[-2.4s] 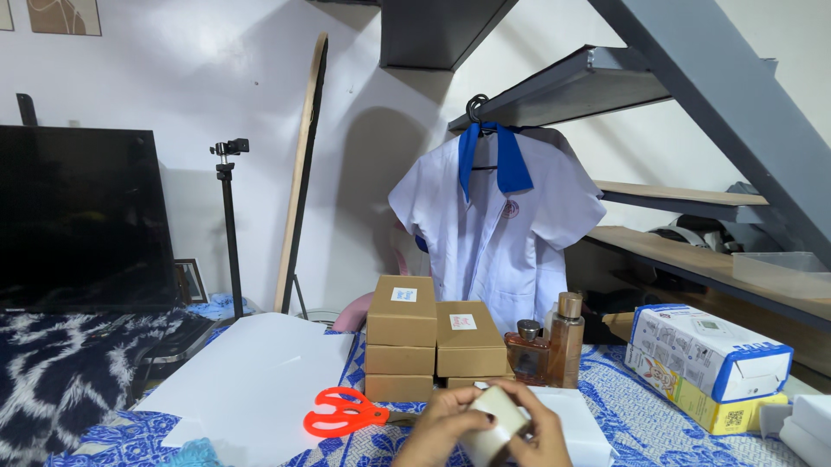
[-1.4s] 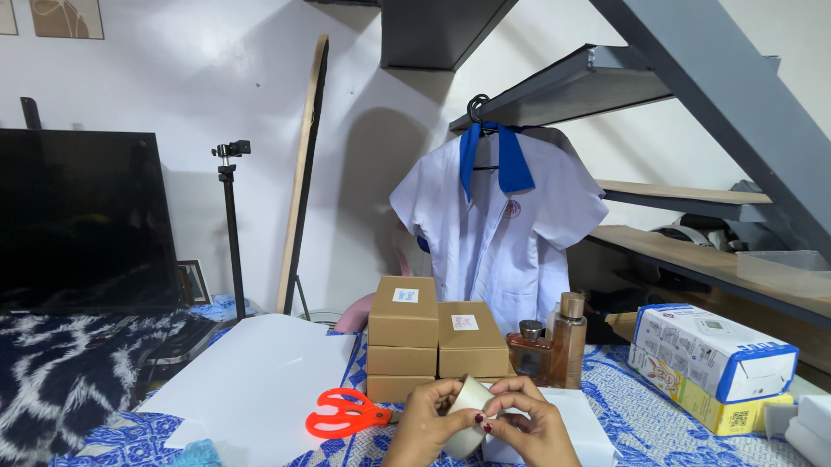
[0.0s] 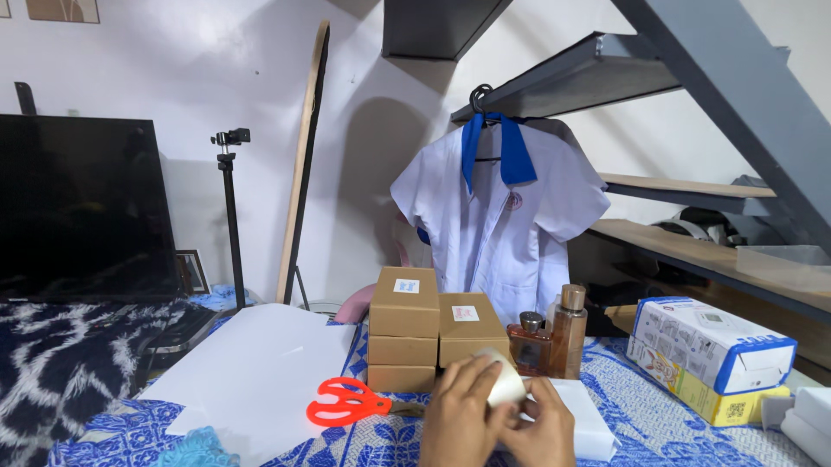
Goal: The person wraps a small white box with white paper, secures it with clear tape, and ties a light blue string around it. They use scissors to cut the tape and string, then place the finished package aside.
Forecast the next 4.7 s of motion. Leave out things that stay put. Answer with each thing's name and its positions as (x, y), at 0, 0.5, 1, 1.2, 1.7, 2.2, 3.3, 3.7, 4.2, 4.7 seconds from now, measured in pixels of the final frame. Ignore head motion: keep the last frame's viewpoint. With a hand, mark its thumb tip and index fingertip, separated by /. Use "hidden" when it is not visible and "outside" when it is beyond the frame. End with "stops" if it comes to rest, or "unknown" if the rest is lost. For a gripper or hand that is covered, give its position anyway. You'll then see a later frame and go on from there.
roll of clear tape: (501, 383) (492, 378) (497, 383) (498, 383) (486, 384) (502, 378) (491, 417) (478, 432) (488, 441) (498, 443)
left hand: (506, 408)/(495, 367) (498, 405)/(495, 368) (492, 410)/(484, 394) (494, 410)/(485, 397) (470, 383)/(470, 375) (470, 382)/(472, 381) (466, 376)/(465, 377) (460, 387)/(458, 384) (381, 378)/(377, 345) (346, 403)/(352, 392)
right hand: (493, 406)/(511, 392) (494, 408)/(504, 394) (494, 413)/(505, 399) (495, 412)/(506, 402) (481, 416)/(496, 403) (487, 416)/(499, 399) (478, 418)/(478, 401) (466, 435)/(477, 399) (473, 431)/(469, 389) (483, 423)/(483, 383)

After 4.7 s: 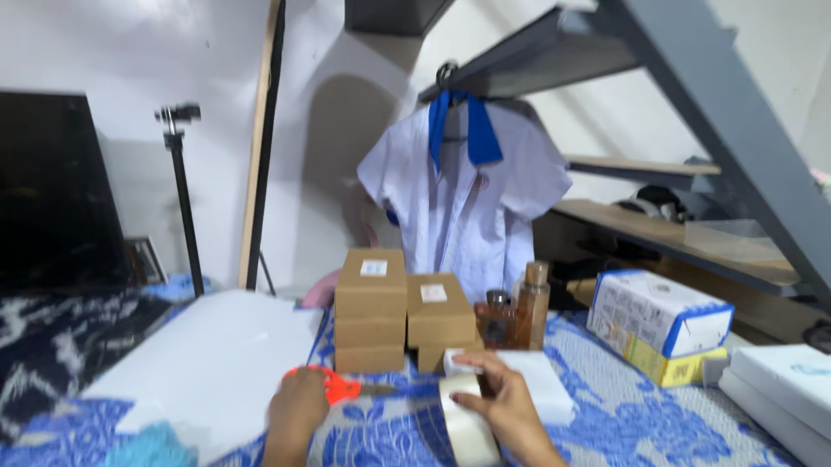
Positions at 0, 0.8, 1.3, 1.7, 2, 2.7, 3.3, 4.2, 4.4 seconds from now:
roll of clear tape: (469, 420) (471, 423) (465, 407) (462, 409) (463, 411) (449, 418) (439, 416) (357, 386) (357, 386)
orange-handled scissors: (338, 388) (383, 383) (387, 387) (398, 394) (401, 395) (382, 385) (324, 405) stops
box wrapped in white paper: (530, 387) (530, 387) (530, 387) (530, 387) (530, 387) (530, 387) (530, 387) (508, 385) (513, 389)
left hand: (318, 391)/(324, 380) (358, 396)/(366, 370) (363, 408)/(374, 385) (385, 413)/(387, 388) (387, 413)/(386, 390) (356, 409)/(360, 381) (420, 369)/(417, 347) (451, 376)/(417, 308) (468, 431)/(420, 337)
right hand: (454, 402)/(453, 364) (458, 402)/(462, 369) (457, 408)/(455, 366) (456, 413)/(452, 367) (456, 414)/(450, 370) (442, 421)/(440, 357) (429, 427)/(441, 346) (512, 366)/(547, 349) (540, 385)/(580, 398)

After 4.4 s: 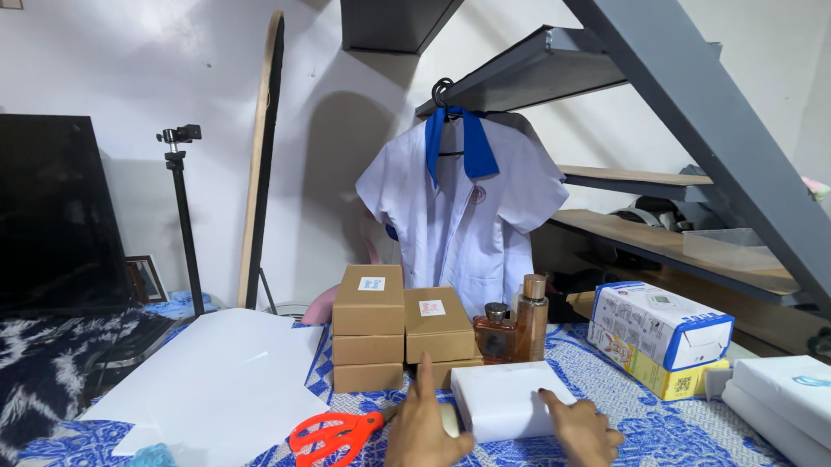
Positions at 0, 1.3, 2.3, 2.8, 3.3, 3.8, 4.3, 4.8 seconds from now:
box wrapped in white paper: (513, 398) (454, 381) (470, 391) (464, 394) stops
left hand: (469, 442)/(419, 348) (437, 372)/(381, 318) (447, 375)/(418, 322) (437, 366)/(422, 322) (436, 368)/(439, 369) (439, 380)/(438, 373) (437, 367)/(439, 363) (437, 388)/(437, 367)
right hand: (541, 393)/(581, 406) (474, 396)/(489, 349) (475, 406)/(476, 378) (472, 409)/(454, 377) (467, 413)/(453, 381) stops

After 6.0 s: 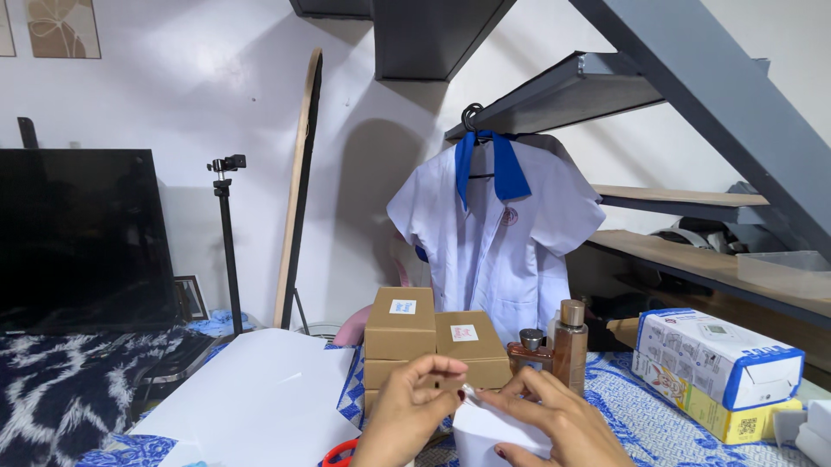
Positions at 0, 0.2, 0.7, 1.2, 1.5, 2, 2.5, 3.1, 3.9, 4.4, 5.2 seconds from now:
box wrapped in white paper: (499, 435) (497, 435) (499, 432) (499, 431) (504, 428) (521, 443) (528, 441) (535, 443) (548, 460) (532, 455) outside
left hand: (460, 401)/(463, 375) (460, 396)/(466, 379) (468, 392)/(470, 392) (463, 397)/(460, 402) (465, 405)/(458, 410) (474, 415)/(475, 414) (477, 413)/(470, 412) (483, 416)/(468, 410) (464, 379)/(462, 387) (479, 403)/(465, 354) (421, 404)/(414, 389)
right hand: (505, 455)/(477, 394) (499, 457)/(479, 389) (501, 451)/(480, 386) (498, 451)/(487, 386) (500, 451)/(483, 413) (506, 453)/(486, 413) (505, 444)/(498, 413) (505, 446)/(504, 421) (510, 439)/(510, 417) (538, 380)/(543, 364) (528, 419)/(527, 409)

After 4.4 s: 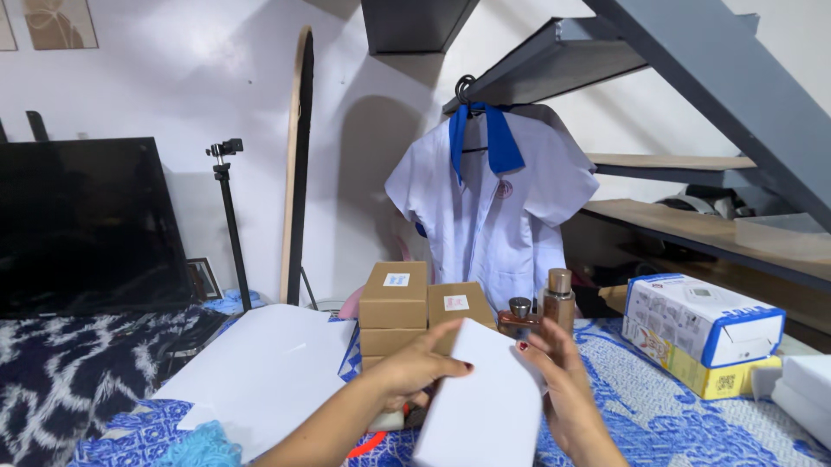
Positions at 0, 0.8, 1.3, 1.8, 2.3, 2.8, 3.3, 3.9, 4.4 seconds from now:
box wrapped in white paper: (484, 398) (488, 434) (449, 439) stops
bundle of light blue string: (199, 448) (199, 448) (280, 433) (443, 383) (458, 389) (472, 391) (460, 401) (450, 385) (469, 414)
left hand: (467, 370)/(457, 325) (417, 374)/(411, 360) (295, 366)/(298, 358) (454, 360)/(443, 325) (429, 371)/(434, 360) (424, 376)/(428, 360) (442, 369)/(448, 373) (396, 339)/(404, 345) (459, 383)/(457, 363)
right hand: (525, 347)/(533, 333) (521, 387)/(522, 378) (513, 368)/(510, 350) (481, 389)/(482, 359) (503, 407)/(502, 377) (512, 413)/(510, 373) (494, 414)/(491, 384) (491, 396)/(488, 386) (507, 388)/(499, 386)

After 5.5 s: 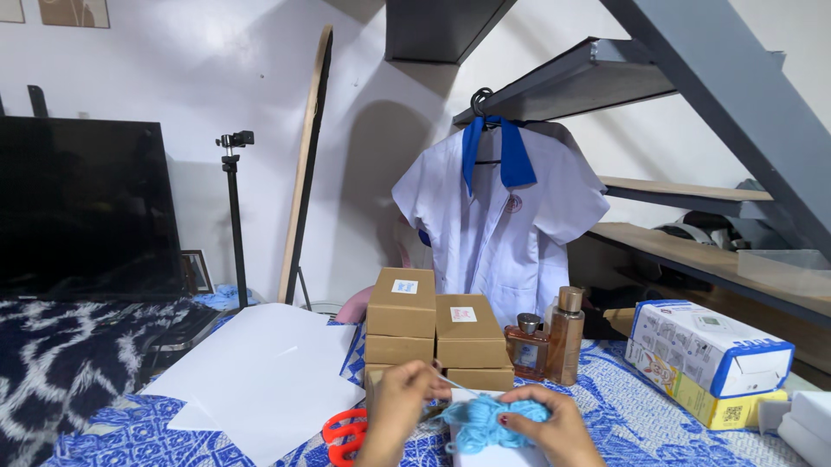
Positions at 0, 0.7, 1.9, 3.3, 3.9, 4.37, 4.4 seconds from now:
orange-handled scissors: (348, 436) (348, 436) (348, 436) (461, 410) (465, 382) (403, 388) (404, 387)
bundle of light blue string: (493, 422) (502, 424) (495, 398) (541, 425) (513, 430) (519, 422) (519, 423)
left hand: (430, 366)/(436, 381) (441, 397)/(444, 388) (446, 378)/(453, 385) (440, 424)/(433, 398) (447, 430)/(434, 388) (395, 416)/(376, 389) (396, 415)/(378, 387)
right hand: (501, 424)/(501, 404) (525, 432)/(512, 403) (486, 410)/(486, 412) (547, 388)/(552, 384) (510, 405)/(513, 397) (525, 389)/(526, 384) (522, 391)/(524, 385)

